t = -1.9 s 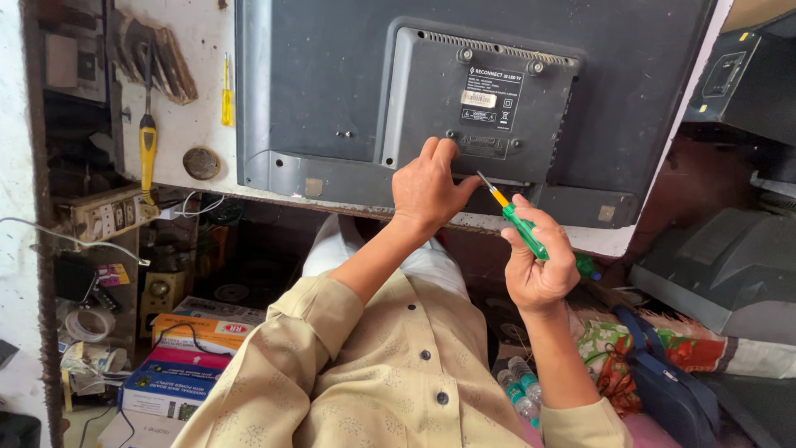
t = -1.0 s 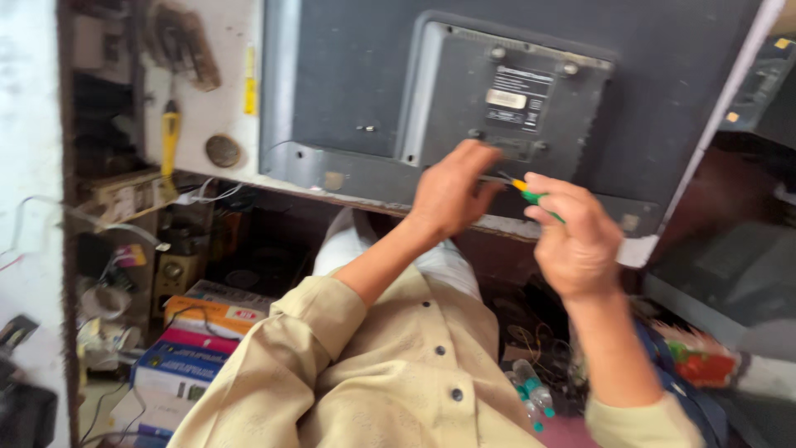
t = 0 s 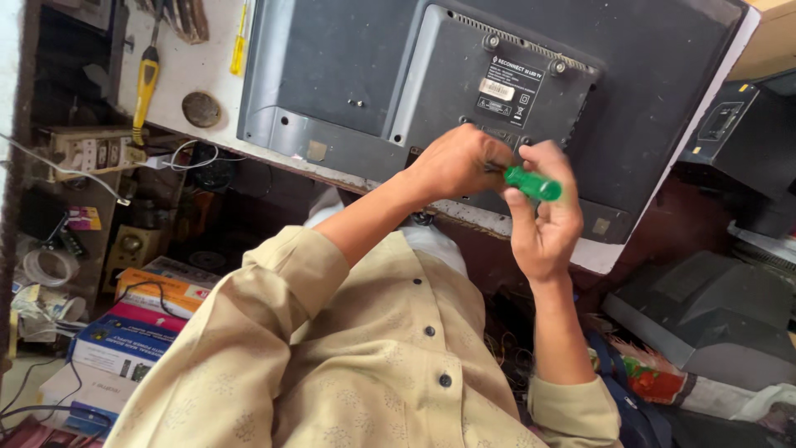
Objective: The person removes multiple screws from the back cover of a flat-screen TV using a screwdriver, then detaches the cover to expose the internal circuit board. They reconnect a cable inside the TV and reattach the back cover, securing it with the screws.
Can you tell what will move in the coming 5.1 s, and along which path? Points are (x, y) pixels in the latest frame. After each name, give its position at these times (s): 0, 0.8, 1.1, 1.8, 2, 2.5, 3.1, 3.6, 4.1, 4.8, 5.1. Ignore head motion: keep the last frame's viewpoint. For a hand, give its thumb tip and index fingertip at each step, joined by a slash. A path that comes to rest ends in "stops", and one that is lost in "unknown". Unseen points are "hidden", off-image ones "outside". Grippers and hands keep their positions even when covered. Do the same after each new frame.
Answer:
green-handled screwdriver: (527, 182) (520, 187) (533, 206) (529, 207) (524, 206) (505, 208) (574, 202) (656, 201) (619, 201) (645, 173) (645, 170)
left hand: (501, 185)/(502, 174) (441, 167)/(459, 143) (433, 170)/(437, 157) (458, 175)/(464, 161) (470, 174)/(477, 170) (475, 171)/(482, 166) (478, 169)/(480, 166) (477, 163)/(472, 158) (473, 163)/(465, 160) (348, 93)/(344, 81) (348, 92)/(341, 79)
right hand: (510, 191)/(545, 152) (492, 167)/(509, 151) (503, 180)/(512, 168) (492, 177)/(518, 166) (498, 181)/(513, 164) (486, 176)/(496, 165) (535, 183)/(549, 175) (619, 181)/(654, 177) (578, 182)/(605, 175) (604, 156)/(634, 151) (605, 149)/(632, 148)

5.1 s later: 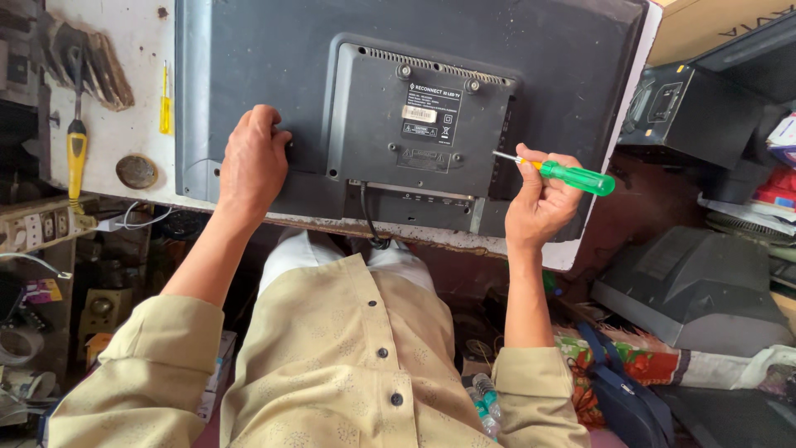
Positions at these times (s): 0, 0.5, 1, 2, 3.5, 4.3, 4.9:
green-handled screwdriver: (566, 174) (556, 179) (576, 171) (577, 158) (553, 158) stops
left hand: (284, 130)/(275, 119) (291, 128)/(280, 115) (546, 213)/(591, 172) (603, 206)/(581, 134) (500, 155)/(501, 146) stops
right hand: (529, 158)/(551, 155) (523, 161)/(537, 159) (524, 145)/(542, 149) (525, 145)/(563, 118) (516, 151)/(520, 144) (517, 149)/(512, 145) (504, 145)/(526, 133)

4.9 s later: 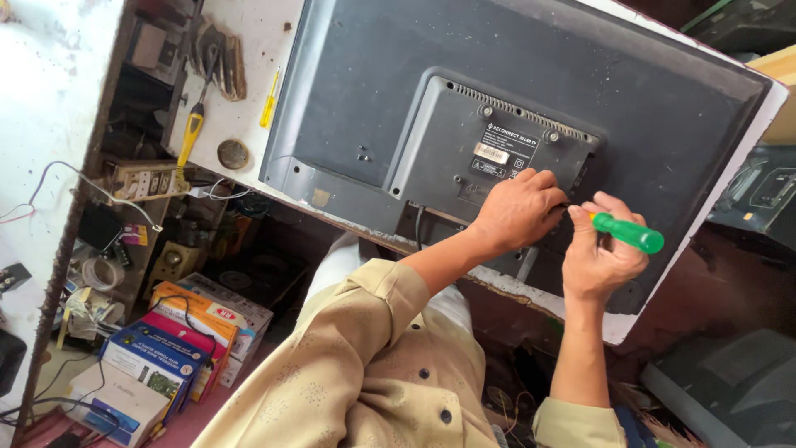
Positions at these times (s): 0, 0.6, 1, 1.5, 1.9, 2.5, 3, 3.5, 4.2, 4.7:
green-handled screwdriver: (619, 229) (619, 227) (722, 227) (666, 150) (656, 145) (706, 161) (654, 156) (628, 135) (567, 123) hidden
left hand: (570, 212)/(571, 198) (573, 210)/(571, 198) (558, 194)/(552, 190) (371, 126)/(366, 120) (373, 131)/(370, 119) (505, 143)/(515, 120) (412, 157)/(418, 145) (400, 158)/(403, 144) (425, 143)/(427, 110) (601, 145)/(600, 108)
right hand: (573, 202)/(599, 195) (572, 210)/(594, 204) (678, 192)/(709, 196) (631, 133)/(650, 133) (616, 130)/(630, 132) (664, 134)/(686, 135) (619, 136)/(638, 134) (582, 119)/(609, 109) (534, 108)/(543, 101) (525, 118)/(541, 92)

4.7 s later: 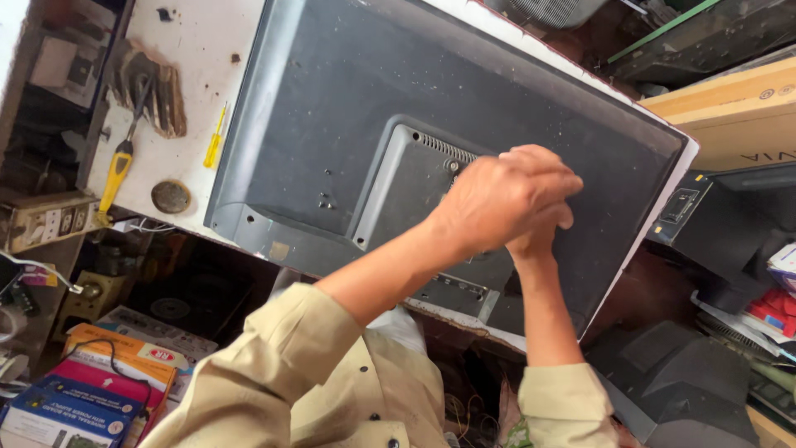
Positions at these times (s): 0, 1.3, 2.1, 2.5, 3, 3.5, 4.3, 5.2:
green-handled screwdriver: hidden (528, 178) (534, 166) (585, 217) (562, 225) (541, 183) (535, 228) (457, 146)
small dark screw: hidden hidden hidden hidden hidden hidden (438, 204) (345, 179)
left hand: (563, 218)/(563, 184) (361, 222)/(357, 199) (349, 236)/(351, 217) (418, 218)/(426, 188) (444, 216)/(447, 196) (394, 207)/(396, 200) (432, 211)/(440, 204) (379, 169)/(378, 123)
right hand: (492, 179)/(507, 155) (480, 160)/(503, 144) (502, 159)/(514, 141) (533, 199)/(564, 189) (524, 206)/(551, 201) (509, 169)/(529, 161) (486, 212)/(505, 206) (423, 134)/(444, 133)

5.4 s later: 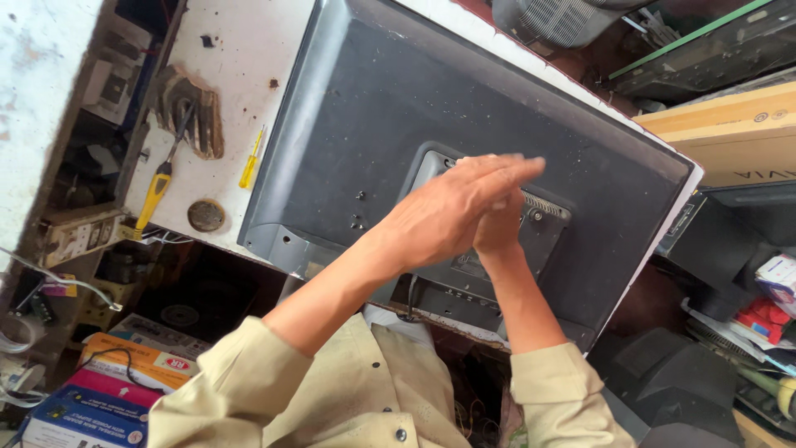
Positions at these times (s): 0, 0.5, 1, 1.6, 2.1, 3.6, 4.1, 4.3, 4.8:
green-handled screwdriver: (496, 171) (506, 155) (497, 166) (498, 169) (504, 162) (543, 304) (430, 296) (425, 290) (425, 299)
small dark screw: hidden hidden hidden hidden (449, 163) hidden (351, 196) stops
left hand: (481, 206)/(532, 164) (547, 185)/(496, 141) (504, 184)/(483, 156) (318, 223)/(316, 210) (233, 260)/(229, 256) (351, 208)/(355, 208) (289, 240)/(282, 225) (292, 255)/(286, 236) (403, 320)/(438, 298)
right hand: (465, 174)/(465, 162) (446, 154)/(475, 143) (454, 141)/(476, 132) (443, 158)/(473, 132) (460, 157)/(477, 137) (508, 285)/(515, 279) (400, 291)/(412, 279) (391, 286)/(408, 274) (410, 278)/(417, 268)

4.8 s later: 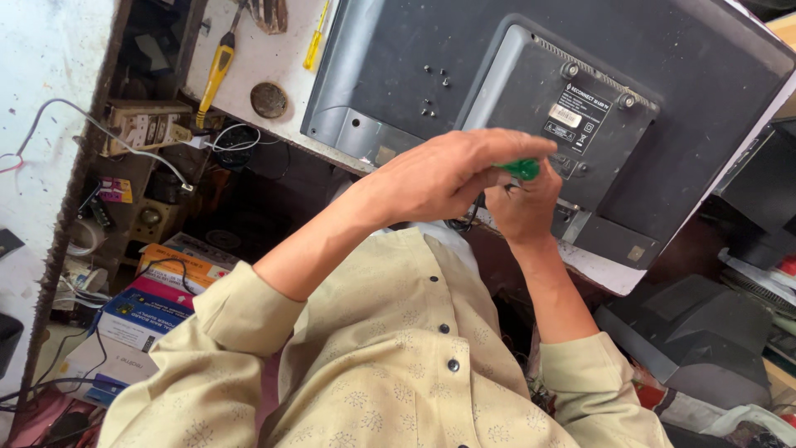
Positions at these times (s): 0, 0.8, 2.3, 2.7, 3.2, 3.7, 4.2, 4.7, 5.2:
green-handled screwdriver: (519, 168) (520, 179) (508, 160) (513, 167) (514, 156) (574, 196) (629, 264) (625, 258) (626, 257)
small dark screw: hidden hidden hidden hidden hidden (476, 164) (461, 138) (447, 111) hidden
left hand: (504, 180)/(555, 144) (486, 197)/(541, 169) (390, 156)/(391, 147) (395, 157)/(397, 148) (399, 155)/(400, 146) (472, 164)/(479, 157) (427, 108)/(433, 108) (429, 114)/(432, 101) (510, 154)/(525, 140)
right hand: (490, 160)/(502, 145) (469, 169)/(484, 138) (480, 157)/(486, 135) (472, 168)/(491, 144) (485, 152)/(496, 133) (519, 176)/(556, 165) (601, 237)/(622, 241) (601, 235)/(610, 240) (601, 233)/(618, 242)

